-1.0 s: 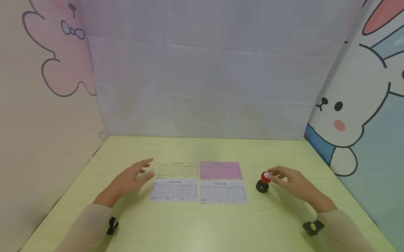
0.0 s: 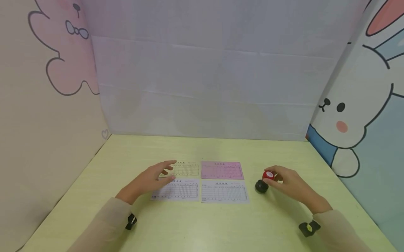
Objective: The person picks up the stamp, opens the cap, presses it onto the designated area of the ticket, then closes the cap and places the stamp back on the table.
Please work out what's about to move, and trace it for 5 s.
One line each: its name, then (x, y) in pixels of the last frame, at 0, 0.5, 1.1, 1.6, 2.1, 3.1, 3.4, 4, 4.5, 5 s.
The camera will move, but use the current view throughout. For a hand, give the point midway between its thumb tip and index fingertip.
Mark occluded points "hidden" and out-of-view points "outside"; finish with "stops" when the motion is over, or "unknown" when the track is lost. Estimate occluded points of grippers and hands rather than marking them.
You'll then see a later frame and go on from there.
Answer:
red-handled stamp with black base: (266, 180) (261, 180) (249, 179) (237, 179) (227, 178) (223, 173) (223, 173) (224, 172) (226, 171) (228, 171)
round black stamp cap: hidden hidden (238, 181) (225, 180) (215, 178) (210, 173) (210, 173) (208, 172) (202, 169) (195, 168)
left hand: (175, 169) (188, 172) (201, 176) (212, 179) (216, 177) (213, 173) (213, 174) (210, 172) (205, 170) (196, 169)
right hand: (263, 176) (262, 177) (253, 179) (241, 179) (232, 179) (226, 170) (226, 171) (227, 170) (229, 169) (231, 169)

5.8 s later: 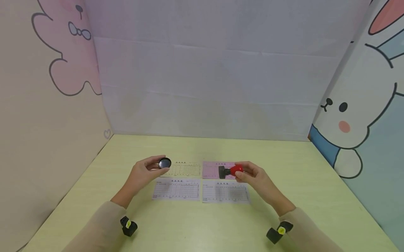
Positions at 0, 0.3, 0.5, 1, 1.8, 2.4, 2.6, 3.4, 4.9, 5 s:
red-handled stamp with black base: (230, 172) (230, 172) (231, 172) (231, 172) (227, 174) (229, 174) (228, 175) (228, 175) (221, 173) (220, 171)
round black stamp cap: (165, 163) (154, 162) (151, 164) (144, 173) (139, 180) stops
left hand: (166, 164) (155, 162) (152, 163) (146, 172) (140, 181) (139, 181) (140, 180) (154, 166) (164, 167) (164, 167)
right hand: (234, 169) (234, 169) (234, 170) (233, 169) (229, 173) (227, 174) (227, 175) (227, 174) (219, 170) (218, 169)

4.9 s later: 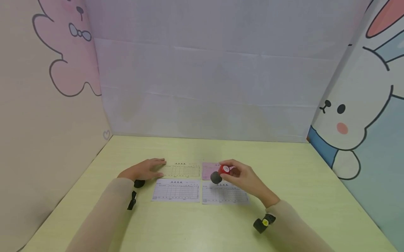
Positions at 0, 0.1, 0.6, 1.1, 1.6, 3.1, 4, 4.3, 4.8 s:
red-handled stamp with black base: (221, 174) (220, 172) (212, 170) (202, 166) (197, 165) (192, 168) stops
right hand: (219, 171) (218, 170) (209, 167) (199, 162) (193, 161) (188, 162) stops

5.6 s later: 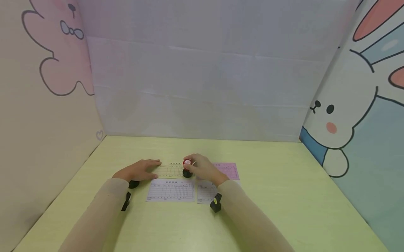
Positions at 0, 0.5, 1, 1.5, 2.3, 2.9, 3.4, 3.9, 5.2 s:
red-handled stamp with black base: (187, 168) (187, 168) (187, 168) (187, 167) (193, 165) (202, 162) (210, 161) (219, 161) (228, 164)
right hand: (183, 163) (183, 163) (182, 162) (183, 162) (190, 158) (199, 156) (206, 155) (216, 155) (225, 159)

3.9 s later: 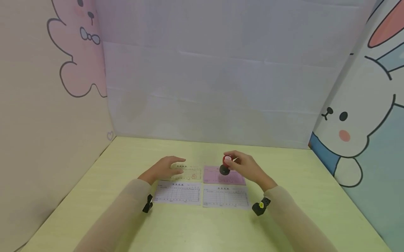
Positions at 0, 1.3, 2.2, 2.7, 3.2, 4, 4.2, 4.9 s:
red-handled stamp with black base: (226, 165) (235, 168) (237, 173) stops
left hand: (183, 166) (206, 174) stops
right hand: (223, 158) (232, 163) (235, 166) stops

